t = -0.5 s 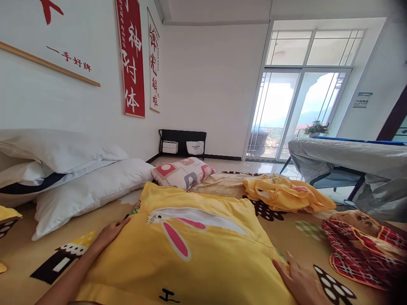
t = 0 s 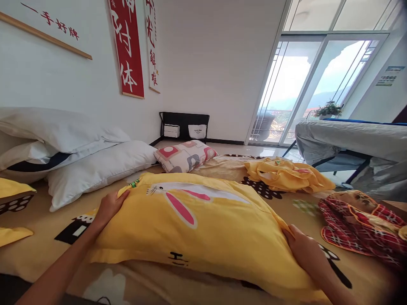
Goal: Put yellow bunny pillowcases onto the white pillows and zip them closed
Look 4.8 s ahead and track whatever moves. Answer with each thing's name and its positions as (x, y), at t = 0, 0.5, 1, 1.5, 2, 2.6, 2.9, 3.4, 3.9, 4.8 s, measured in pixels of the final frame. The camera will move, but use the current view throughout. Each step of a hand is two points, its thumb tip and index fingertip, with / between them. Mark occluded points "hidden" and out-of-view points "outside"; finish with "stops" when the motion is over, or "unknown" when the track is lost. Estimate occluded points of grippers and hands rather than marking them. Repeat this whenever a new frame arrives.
pillow in yellow bunny pillowcase: (202, 222) (198, 231) (198, 231) (198, 231) (198, 231) (198, 231) (198, 231) (198, 231) (198, 231) (188, 238)
left hand: (128, 194)/(124, 205) (170, 211)/(174, 191) (174, 225)/(177, 205) (175, 225)/(178, 206) (182, 185)/(186, 184) (184, 192)/(179, 186) (162, 194)/(158, 190) (192, 215)/(192, 201) (117, 238)/(119, 219) (159, 227)/(168, 212)
right hand: (283, 233)/(283, 240) (239, 222)/(238, 201) (227, 228)/(223, 213) (226, 228)/(223, 214) (216, 189)/(216, 192) (208, 195)/(209, 193) (237, 205)/(239, 199) (197, 215)/(196, 202) (280, 273)/(274, 247) (209, 233)/(209, 231)

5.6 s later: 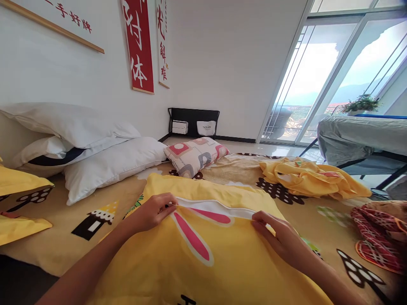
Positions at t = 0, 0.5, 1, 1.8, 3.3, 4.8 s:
pillow in yellow bunny pillowcase: (210, 237) (211, 237) (212, 236) (213, 241) (202, 239) (199, 239)
left hand: (175, 207)/(174, 211) (196, 229)/(193, 229) (201, 219)/(195, 224) (158, 227)/(170, 223) (157, 217)/(152, 224) (155, 218)/(152, 224)
right hand: (253, 222)/(254, 228) (245, 230)/(250, 239) (240, 226)/(243, 237) (273, 256)/(264, 249) (166, 229)/(158, 223) (159, 217)/(161, 221)

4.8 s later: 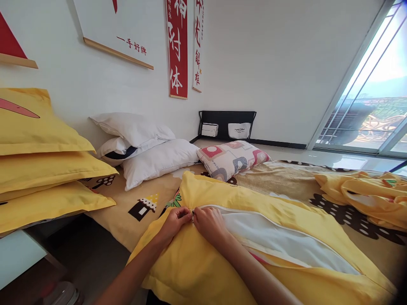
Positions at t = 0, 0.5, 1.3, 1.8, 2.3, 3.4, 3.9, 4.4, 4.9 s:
left hand: (194, 214)/(190, 219) (193, 215)/(189, 220) (192, 216)/(190, 221) (192, 217)/(191, 221) (192, 209)/(187, 219) (194, 208)/(188, 215) (192, 207)/(184, 215) (188, 202)/(183, 210) (199, 203)/(201, 204)
right hand: (196, 214)/(198, 219) (196, 215)/(197, 217) (197, 218)/(194, 222) (192, 217)/(190, 221) (195, 209)/(196, 214) (194, 212)/(194, 217) (202, 212)/(200, 217) (216, 208)/(213, 213) (210, 208)/(211, 208)

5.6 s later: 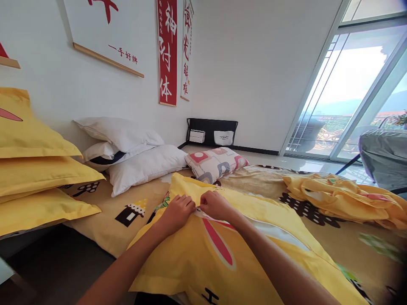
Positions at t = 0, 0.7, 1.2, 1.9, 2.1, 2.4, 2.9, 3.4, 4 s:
pillow in yellow bunny pillowcase: (224, 237) (222, 238) (228, 242) (230, 249) (232, 250) (232, 249) (231, 246) stops
left hand: (194, 207)/(191, 211) (235, 210)/(236, 210) (233, 221)/(232, 223) (285, 257)/(282, 258) (279, 255)/(281, 257) (307, 274)/(292, 254) (312, 269)/(307, 271) (306, 282)/(316, 273) (305, 259)/(300, 257)
right hand: (205, 207)/(202, 212) (247, 215)/(248, 222) (260, 226)/(259, 233) (298, 270)/(292, 268) (308, 264)/(304, 273) (326, 277)/(321, 284) (330, 277)/(322, 281) (322, 265)/(316, 270) (311, 269)/(305, 271)

